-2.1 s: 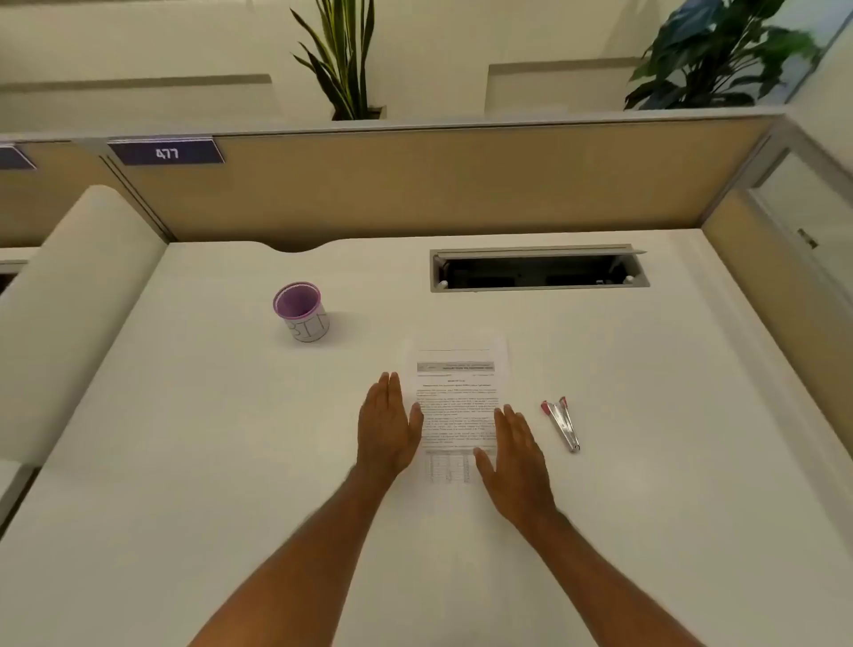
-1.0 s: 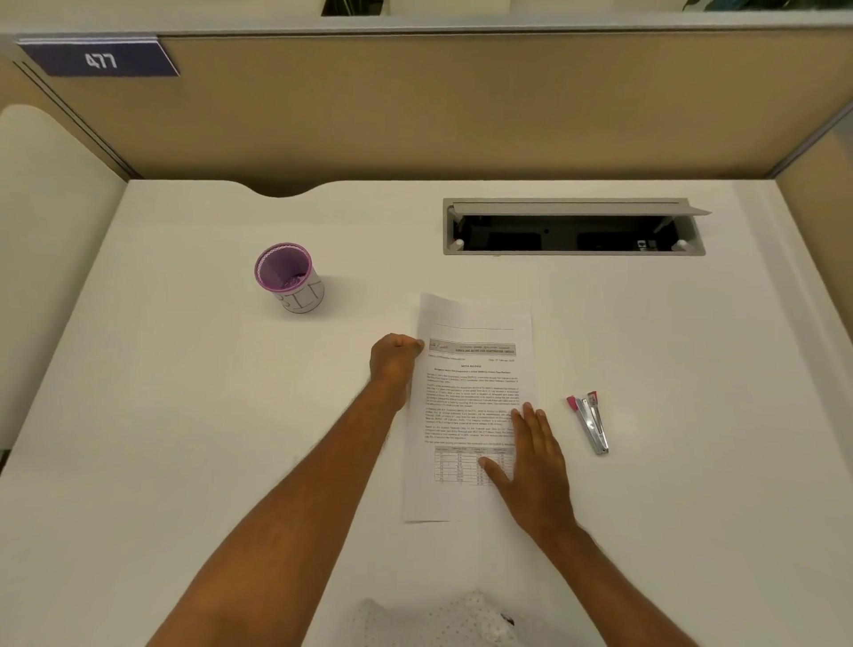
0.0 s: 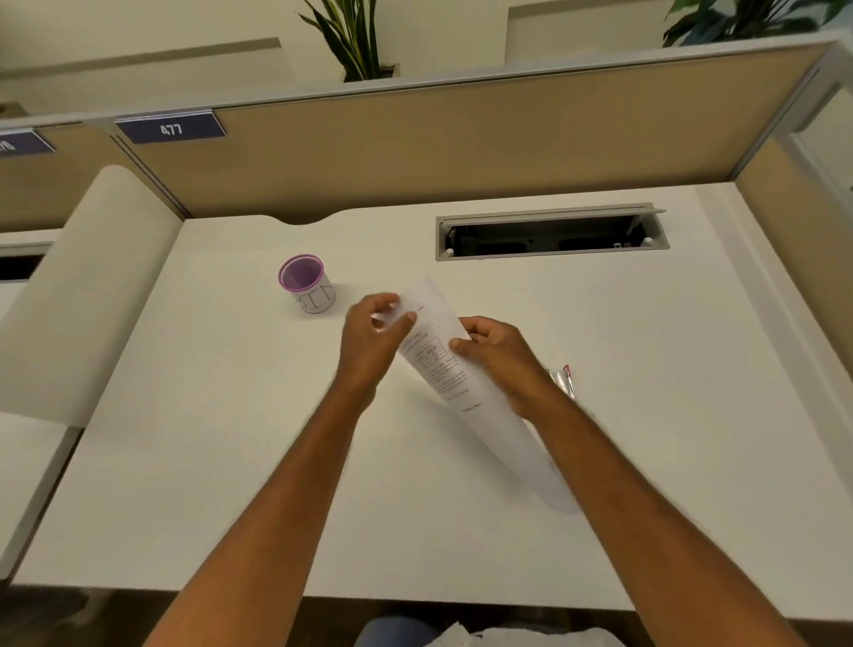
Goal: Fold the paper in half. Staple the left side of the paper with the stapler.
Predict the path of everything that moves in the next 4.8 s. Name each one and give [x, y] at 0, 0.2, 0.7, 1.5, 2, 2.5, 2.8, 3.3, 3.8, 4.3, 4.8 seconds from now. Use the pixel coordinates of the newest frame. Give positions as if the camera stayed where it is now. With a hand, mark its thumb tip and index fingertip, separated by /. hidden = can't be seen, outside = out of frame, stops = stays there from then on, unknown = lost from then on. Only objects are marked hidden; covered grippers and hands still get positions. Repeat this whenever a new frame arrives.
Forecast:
printed white paper sheets: [477, 400] [458, 404] [457, 440] [460, 438] [474, 430] [480, 426] stops
silver stapler with pink tips: [564, 382] [564, 382] [564, 382] [568, 385] [461, 371] [449, 398] [444, 396] stops
left hand: [413, 312]/[396, 296] [396, 316]/[385, 326] [416, 362]/[416, 364] [421, 368]/[423, 372] [423, 375]/[425, 380] stops
right hand: [452, 343]/[445, 329] [441, 346]/[439, 331] [444, 375]/[439, 369] [567, 398]/[578, 396] [470, 363]/[461, 358] [438, 392]/[443, 381] [436, 391]/[442, 379] [433, 390]/[440, 378] stops

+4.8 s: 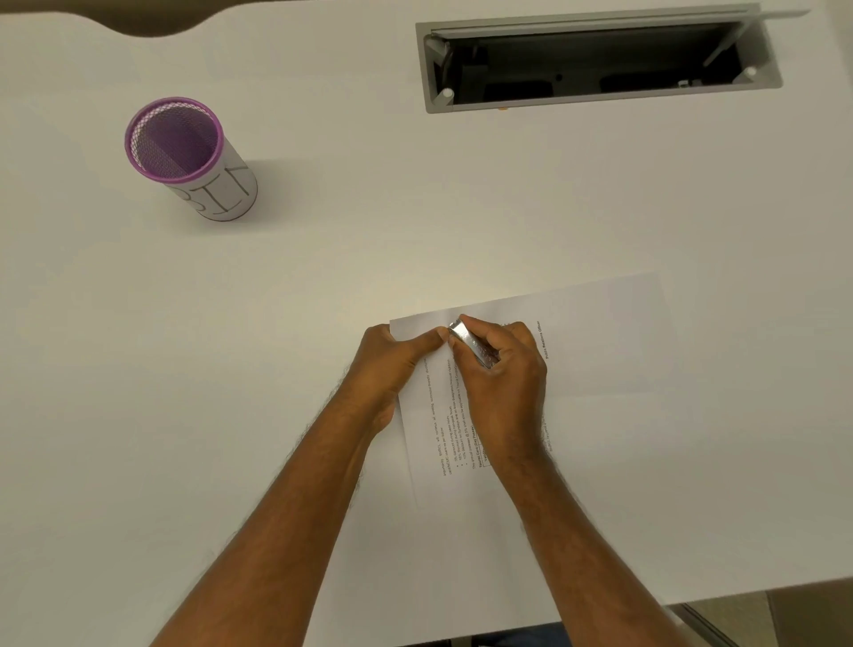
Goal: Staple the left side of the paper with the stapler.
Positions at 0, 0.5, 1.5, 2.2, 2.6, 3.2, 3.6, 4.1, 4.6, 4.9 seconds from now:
printed white paper sheets: [533, 388] [533, 386] [534, 386] [535, 383] [535, 383] [536, 382] [535, 384] [520, 422] [487, 436] [487, 431]
silver stapler with pink tips: [475, 345] [477, 354] [475, 352] [480, 354] [479, 350] [480, 344] [485, 344] [539, 250] [551, 271] [551, 271]
left hand: [441, 326]/[436, 330] [442, 324]/[436, 327] [442, 324]/[439, 331] [442, 319]/[434, 326] [443, 317]/[434, 322] [441, 314]/[434, 325] [444, 321]/[437, 327] [443, 326]/[442, 334] [448, 319]/[443, 328] [450, 287]/[419, 262]
right hand: [458, 338]/[471, 315] [461, 346]/[473, 330] [456, 345]/[464, 333] [462, 348]/[473, 326] [464, 342]/[473, 321] [467, 332]/[475, 315] [486, 315]/[484, 311] [541, 268]/[517, 237] [495, 333]/[492, 306] [515, 345]/[518, 326]

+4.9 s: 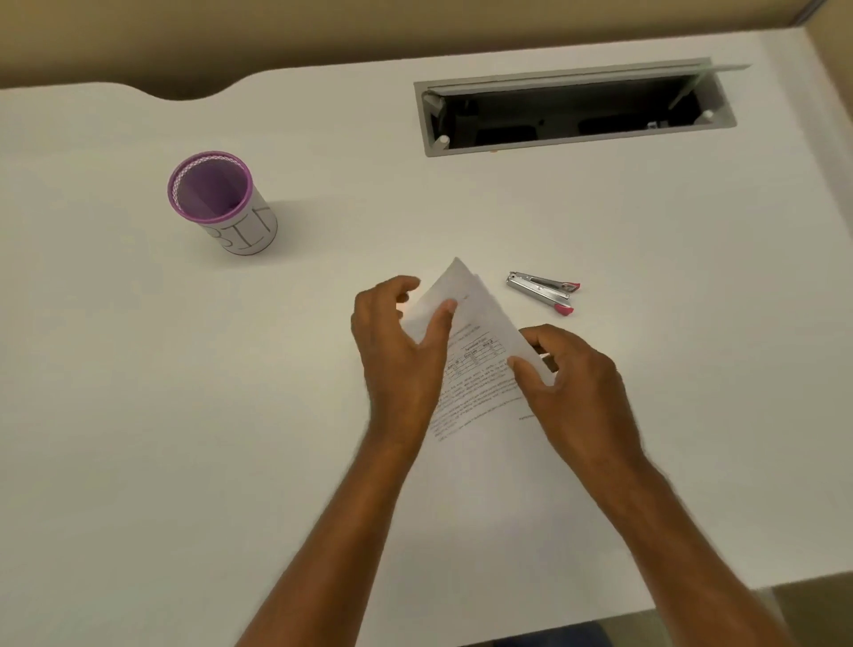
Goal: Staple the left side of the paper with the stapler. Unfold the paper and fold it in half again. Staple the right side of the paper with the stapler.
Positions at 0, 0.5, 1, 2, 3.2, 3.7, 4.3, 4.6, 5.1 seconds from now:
printed white paper sheets: [493, 434] [435, 469] [435, 467] [447, 465] stops
silver stapler with pink tips: [542, 289] [542, 289] [539, 300] [504, 386] [494, 383] [483, 379] [486, 377] [485, 376] [501, 367]
left hand: [454, 305]/[426, 284] [425, 354]/[438, 365] [421, 365]/[439, 364] [455, 367]/[462, 367] [457, 358]/[467, 360] [457, 356]/[466, 361] [453, 357]/[455, 355] [453, 359]/[455, 356] [449, 364]/[455, 361]
right hand: [514, 355]/[516, 338] [426, 435]/[435, 386] [535, 311]/[539, 295] [490, 386]/[493, 364] [484, 378]/[486, 359] [477, 377]/[483, 360] [482, 371]/[486, 358] [484, 370]/[489, 359] [500, 358]/[498, 350]

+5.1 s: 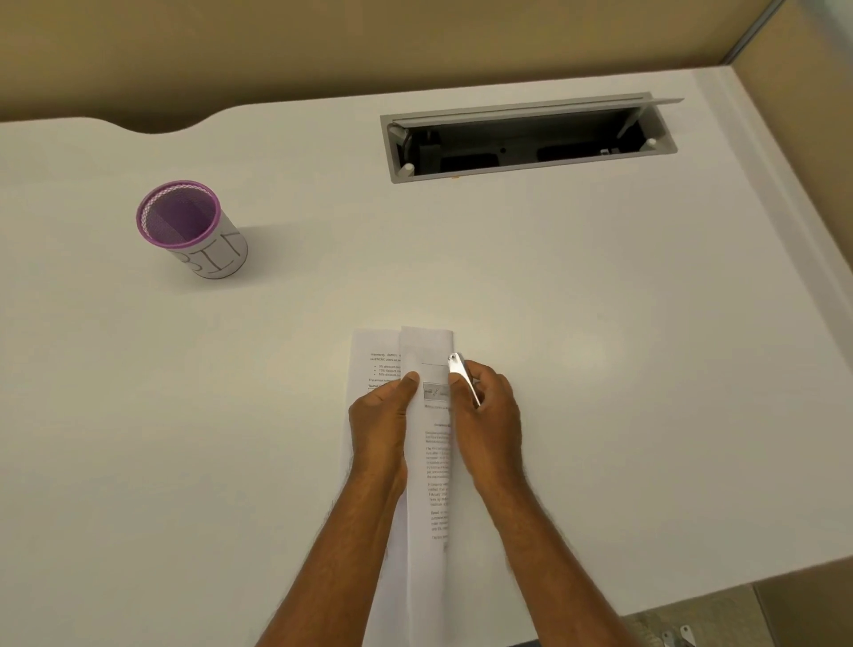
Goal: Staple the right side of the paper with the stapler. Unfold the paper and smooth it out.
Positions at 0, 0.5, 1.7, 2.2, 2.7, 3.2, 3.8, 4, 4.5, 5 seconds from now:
printed white paper sheets: [413, 480] [413, 457] [433, 421] [434, 428] [432, 413] stops
silver stapler with pink tips: [465, 380] [546, 367] stops
tiny metal staple: hidden [622, 334] [622, 334] [622, 334] [619, 334] [618, 335] [599, 337] [534, 323] [246, 218] hidden
left hand: [414, 378]/[420, 376] [399, 364]/[415, 370] [361, 327]/[365, 347] [381, 363]/[373, 314] [405, 362]/[397, 323] [406, 361]/[397, 321] [407, 361]/[399, 321] [408, 360]/[399, 319] [255, 272]/[178, 265] [226, 224]/[137, 216]
right hand: [462, 370]/[462, 364] [536, 372]/[544, 359] [489, 378]/[488, 368] [482, 385]/[505, 343] [592, 347]/[586, 337] [630, 340]/[623, 341] [608, 337]/[604, 341] [534, 321]/[529, 320] [267, 204]/[258, 205] [174, 191]/[173, 173]

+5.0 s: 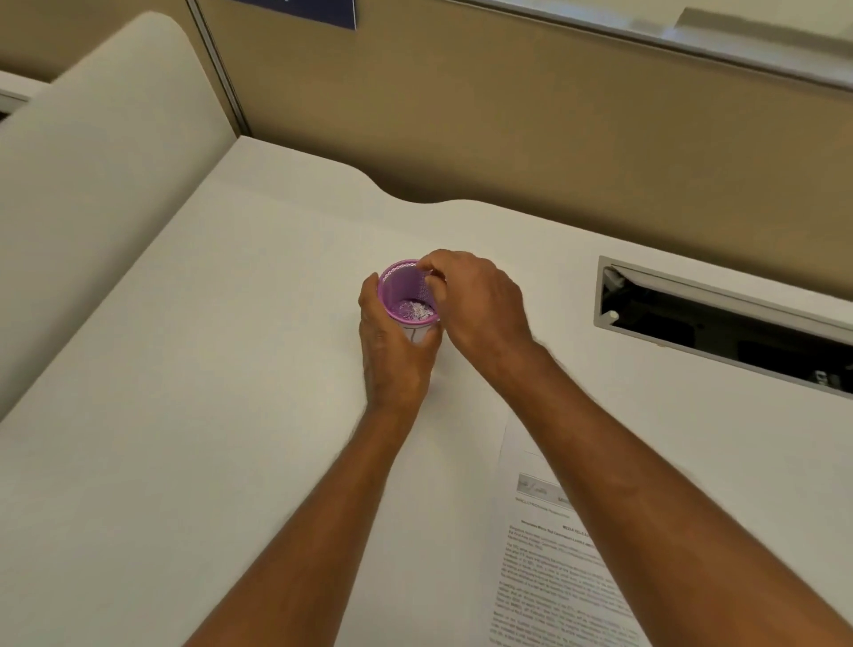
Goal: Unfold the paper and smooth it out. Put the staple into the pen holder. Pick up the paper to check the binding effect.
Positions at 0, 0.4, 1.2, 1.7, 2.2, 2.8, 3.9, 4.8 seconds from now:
printed white paper sheets: [566, 574] [566, 574] [557, 620] [562, 619] [601, 561] [668, 528] [649, 527] [553, 595]
left hand: [447, 316]/[378, 279] [440, 368]/[378, 332] [564, 456]/[511, 426] [570, 519]/[563, 501] [589, 485]/[596, 475] [641, 496]/[660, 472] [643, 427]/[657, 429] [542, 450]/[540, 482]
right hand: [429, 278]/[431, 259] [553, 401]/[547, 382] [601, 598]/[648, 571] [608, 601]/[650, 573] [702, 584]/[736, 543] [779, 576]/[813, 558] [722, 570]/[734, 544] outside

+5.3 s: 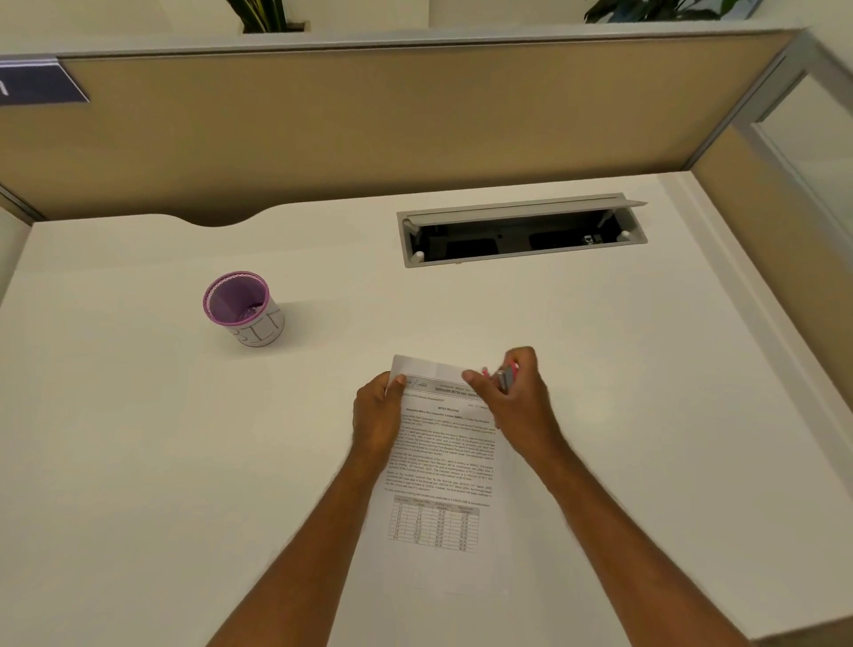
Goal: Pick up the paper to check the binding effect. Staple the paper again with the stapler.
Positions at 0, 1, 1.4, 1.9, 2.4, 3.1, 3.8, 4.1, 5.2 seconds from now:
printed white paper sheets: [441, 467] [439, 459] [442, 422] [449, 372] [459, 381] [446, 458] [449, 464] [447, 468] [451, 452]
silver stapler with pink tips: [504, 378] [555, 388] [583, 410] [583, 410] [583, 410] [560, 379] [454, 364] [453, 368] [558, 422]
left hand: [401, 374]/[408, 394] [388, 374]/[398, 392] [385, 340]/[399, 353] [396, 330]/[406, 327] [386, 311]/[408, 311] [407, 379]/[413, 404] [417, 385]/[426, 389] [418, 384]/[425, 393] [391, 385]/[407, 393]
right hand: [468, 371]/[501, 369] [538, 396]/[557, 384] [498, 374]/[505, 353] [501, 367]/[506, 346] [513, 373]/[515, 359] [540, 381]/[546, 370] [438, 378]/[432, 354] [437, 375]/[438, 361] [548, 432]/[566, 412]

